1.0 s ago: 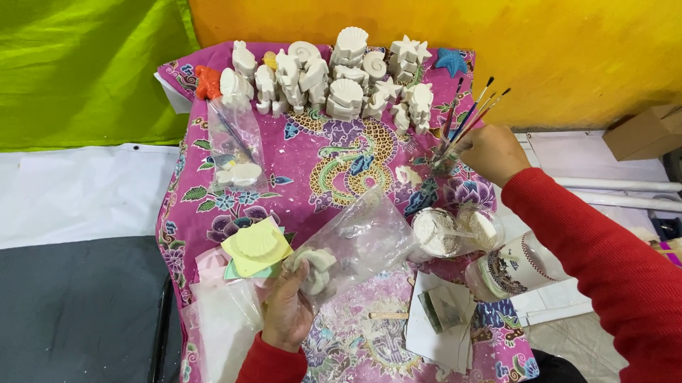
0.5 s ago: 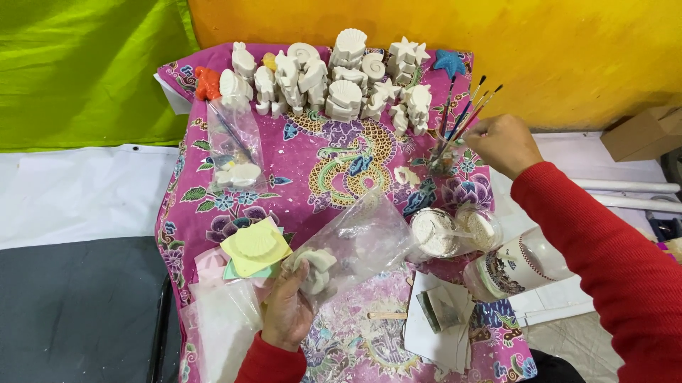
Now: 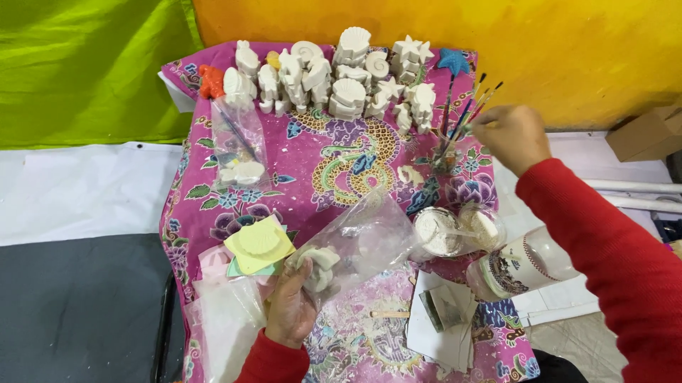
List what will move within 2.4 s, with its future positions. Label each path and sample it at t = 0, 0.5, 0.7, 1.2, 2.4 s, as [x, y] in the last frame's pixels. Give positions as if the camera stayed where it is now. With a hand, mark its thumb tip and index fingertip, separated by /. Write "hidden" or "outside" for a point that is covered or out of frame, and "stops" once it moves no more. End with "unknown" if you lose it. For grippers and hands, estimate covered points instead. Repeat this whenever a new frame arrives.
clear plastic bag with white plaster figures: [353, 246] [348, 247] [346, 251] [346, 259] [348, 263]
small strip of paint pots with green end: [464, 133] [419, 204] [415, 214] [426, 242] [392, 282]
left hand: [303, 261]/[311, 250] [295, 270]/[306, 248] [295, 276]/[304, 251] [292, 282]/[305, 257] [292, 276]/[305, 254]
right hand: [480, 130]/[478, 126] [440, 206]/[438, 190] [433, 221]/[431, 203] [441, 248]/[434, 231] [410, 282]/[396, 273]

